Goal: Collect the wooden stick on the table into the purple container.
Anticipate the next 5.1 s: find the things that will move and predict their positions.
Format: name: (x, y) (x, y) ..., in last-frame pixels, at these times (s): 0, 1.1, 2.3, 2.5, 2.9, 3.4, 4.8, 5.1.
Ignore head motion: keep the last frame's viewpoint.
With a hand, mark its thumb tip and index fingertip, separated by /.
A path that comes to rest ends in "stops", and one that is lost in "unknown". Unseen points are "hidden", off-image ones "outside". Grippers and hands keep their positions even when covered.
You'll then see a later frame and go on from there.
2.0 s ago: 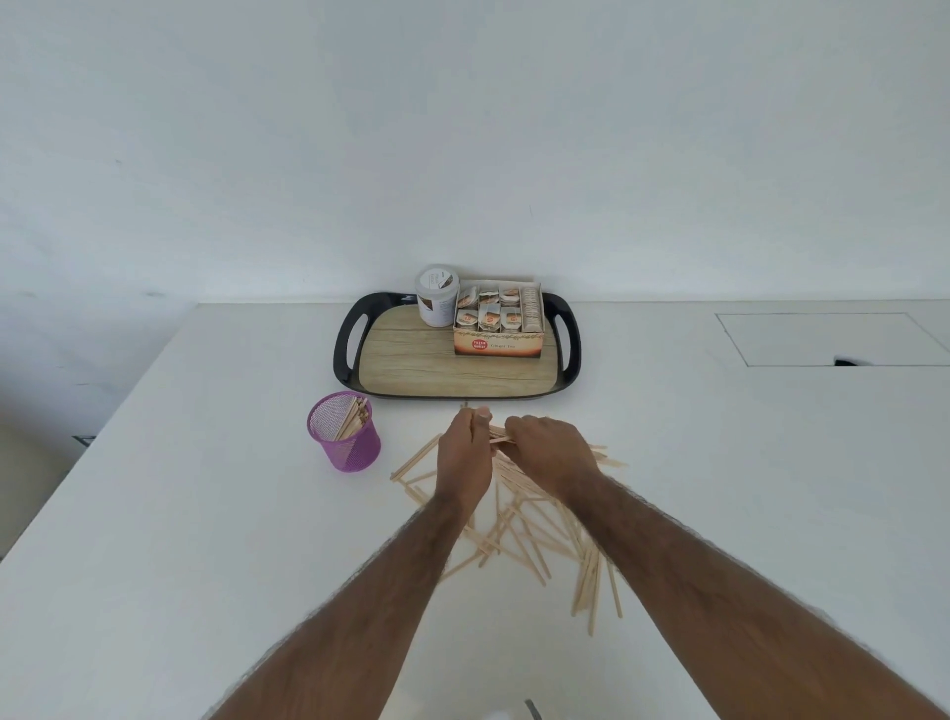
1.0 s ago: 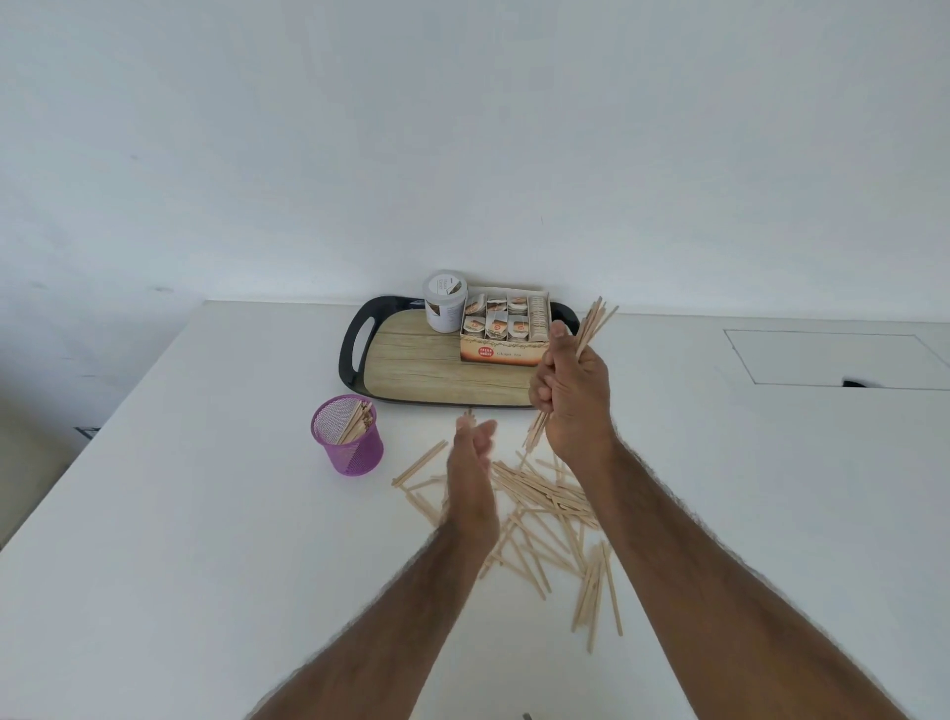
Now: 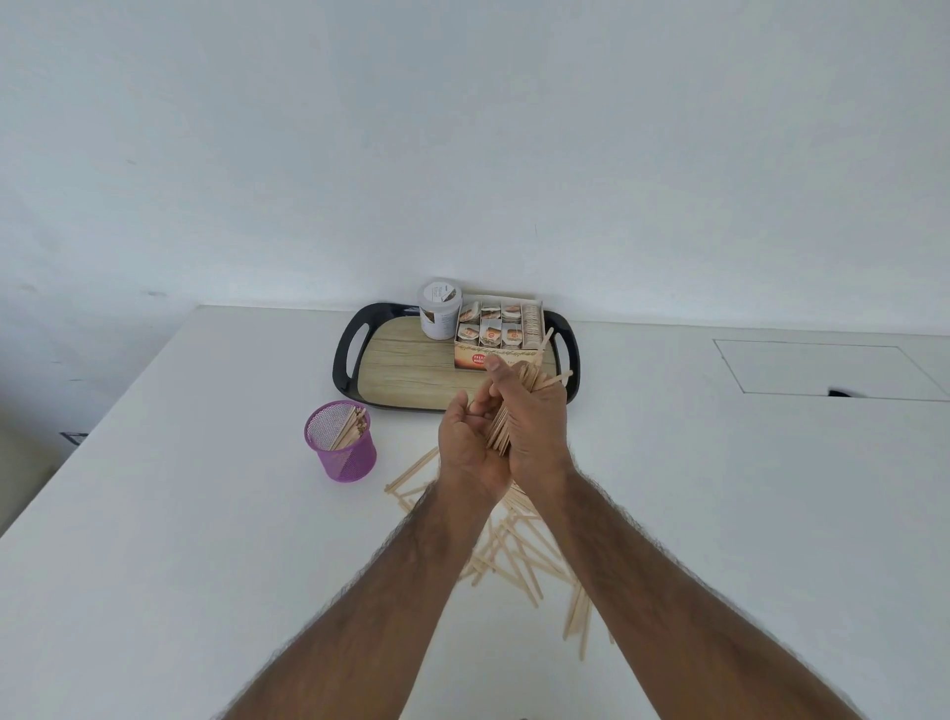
bundle of wooden sticks: (518, 402) (530, 403) (514, 419) (523, 427) (516, 433) (513, 431) (486, 434) (480, 446)
left hand: (474, 392)/(508, 382) (485, 393)/(530, 405) (495, 395)/(496, 426) (506, 397)/(507, 424) (484, 408)/(497, 393) (488, 383)/(524, 399) (461, 385)/(496, 415) (471, 411)/(471, 454)
right hand: (475, 359)/(486, 381) (509, 375)/(495, 403) (531, 392)/(522, 418) (528, 413)/(530, 422) (517, 403)/(523, 425) (523, 386)/(539, 425) (506, 425)/(502, 423) (493, 439)/(491, 438)

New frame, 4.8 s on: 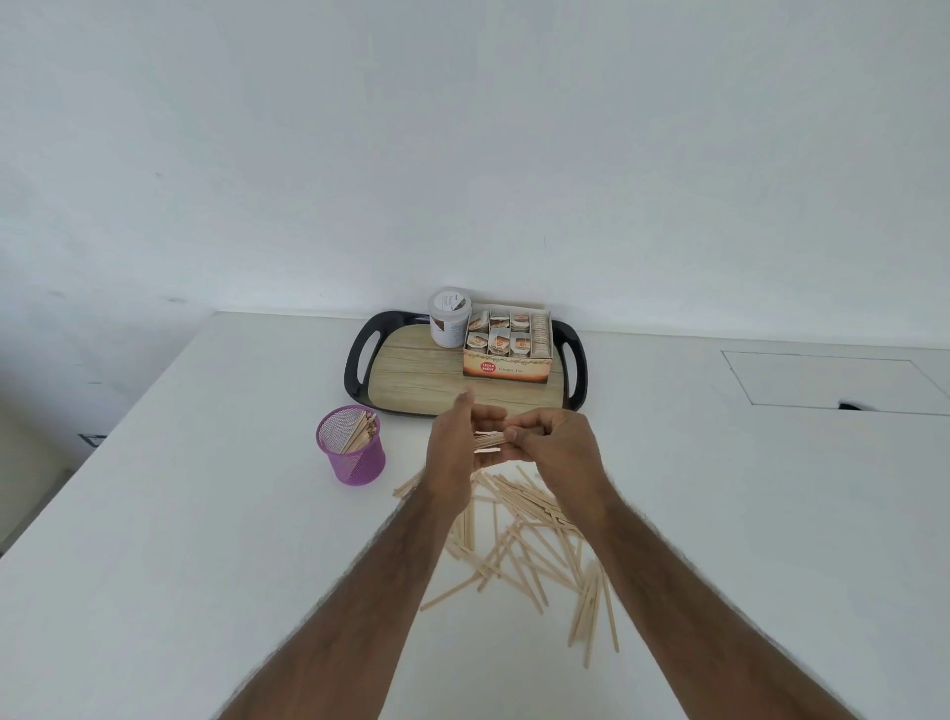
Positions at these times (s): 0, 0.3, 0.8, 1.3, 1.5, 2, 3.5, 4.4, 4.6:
bundle of wooden sticks: (493, 439) (487, 451) (449, 472) (355, 424) (345, 434) (351, 427) hidden hidden hidden
left hand: (469, 391)/(504, 421) (478, 417)/(478, 459) (402, 465)/(418, 493) (386, 529)/(377, 492) (386, 528)/(377, 494) (387, 529)/(378, 494) (465, 562)/(447, 497) (521, 584)/(477, 502) (518, 577)/(481, 502)
right hand: (513, 431)/(509, 429) (500, 445)/(498, 444) (486, 458)/(477, 452) (379, 399)/(370, 407) (358, 412)/(352, 413) (381, 406)/(380, 414) (588, 608)/(548, 508) (537, 539)/(545, 499) (522, 531)/(548, 498)

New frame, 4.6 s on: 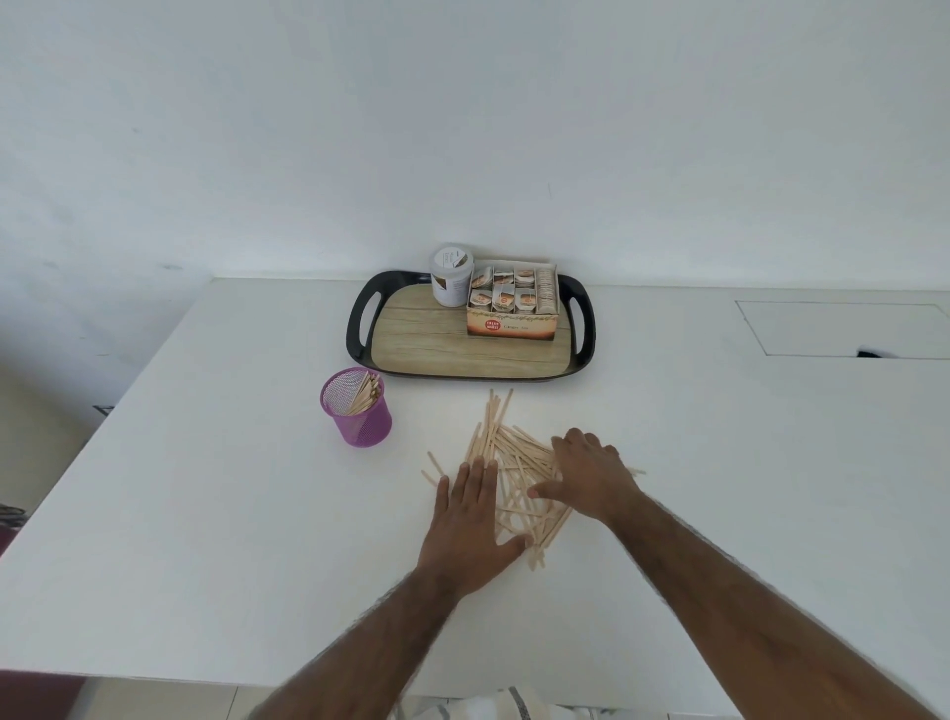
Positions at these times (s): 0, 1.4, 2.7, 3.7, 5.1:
bundle of wooden sticks: hidden (546, 442) (519, 396) (535, 340) (525, 363)
left hand: (527, 531)/(489, 459) (498, 496)/(486, 452) (453, 395)/(472, 384) (450, 367)/(509, 350) (502, 366)/(515, 395)
right hand: (530, 487)/(555, 454) (568, 441)/(566, 452) (513, 399)/(533, 421) (490, 314)/(501, 350) (511, 333)/(489, 367)

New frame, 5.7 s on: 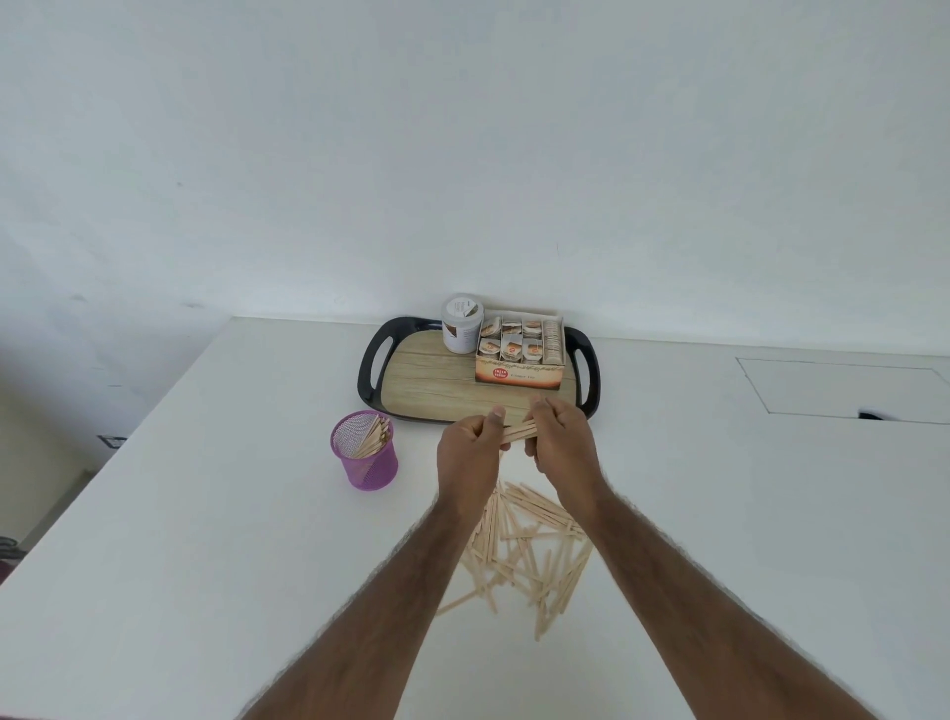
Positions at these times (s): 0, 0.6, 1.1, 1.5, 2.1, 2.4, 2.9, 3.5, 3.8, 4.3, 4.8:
bundle of wooden sticks: (520, 432) (504, 437) (503, 444) (485, 455) (438, 428) (371, 409) (355, 437) hidden hidden hidden hidden
left hand: (496, 406)/(511, 446) (483, 404)/(482, 453) (474, 415)/(480, 452) (458, 424)/(465, 469) (395, 530)/(386, 500) (397, 532)/(386, 498) (393, 530)/(385, 497) (422, 534)/(409, 497) (491, 523)/(472, 485) (500, 529)/(481, 487) (504, 534)/(484, 490)
right hand: (537, 400)/(529, 428) (518, 414)/(518, 449) (521, 424)/(517, 439) (510, 455)/(507, 444) (470, 413)/(459, 412) (401, 386)/(386, 394) (368, 414)/(361, 418) (589, 478)/(569, 472) (590, 511)/(574, 503) (528, 471)/(488, 441) (566, 495)/(545, 488)

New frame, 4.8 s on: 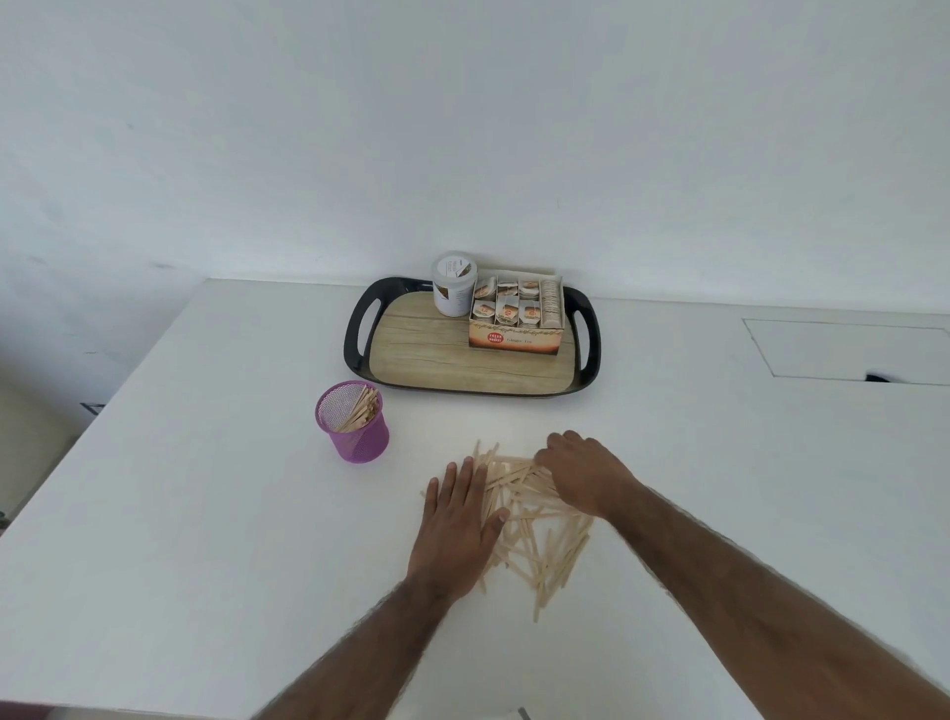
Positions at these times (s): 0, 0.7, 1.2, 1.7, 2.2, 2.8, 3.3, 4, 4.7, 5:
bundle of wooden sticks: hidden hidden hidden (512, 497) (494, 504) (488, 497) (488, 485) (487, 472) (496, 460) (493, 455)
pile of loose wooden sticks: (527, 511) (532, 504) (530, 493) (569, 491) (621, 489) stops
left hand: (500, 508)/(479, 462) (560, 550)/(497, 471) (534, 531)/(482, 462) (512, 523)/(487, 472) (485, 500)/(477, 488) (475, 489)/(480, 489) (488, 480)/(485, 476) (454, 484)/(454, 474) (447, 473)/(465, 469) (446, 464)/(449, 436)
right hand: (565, 466)/(542, 459) (551, 514)/(557, 477) (541, 493)/(559, 463) (528, 526)/(511, 460) (511, 498)/(504, 481) (511, 486)/(505, 488) (514, 480)/(502, 479) (513, 467)/(509, 456) (521, 460)/(521, 454) (523, 454)/(513, 454)

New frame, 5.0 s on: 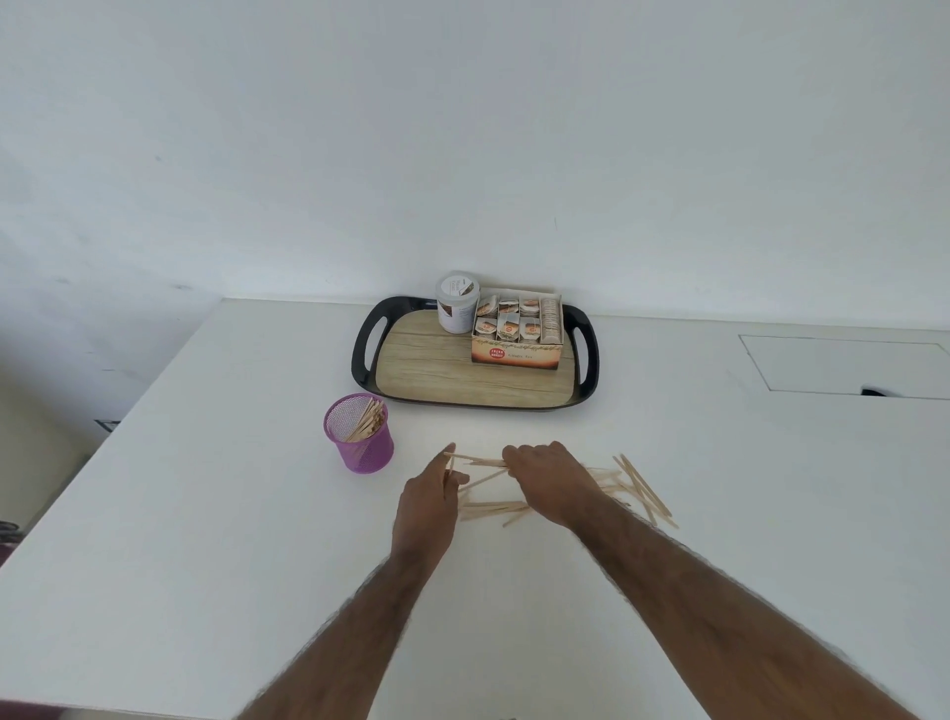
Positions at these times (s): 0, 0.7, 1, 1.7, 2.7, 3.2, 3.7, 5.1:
bundle of wooden sticks: (494, 465) (490, 470) (487, 447) (549, 401) (508, 415) (493, 421) (490, 421) (509, 427)
left hand: (449, 473)/(452, 446) (463, 436)/(485, 433) (455, 420)/(458, 405) (466, 447)/(493, 443) (464, 418)/(510, 402) (450, 407)/(488, 402) (455, 402)/(491, 406) (487, 400)/(515, 401)
right hand: (523, 464)/(514, 464) (505, 472)/(504, 470) (496, 452)/(495, 453) (523, 405)/(550, 429) (483, 375)/(488, 397) (465, 381)/(473, 414) (488, 401)/(479, 402) (531, 362)/(519, 362)

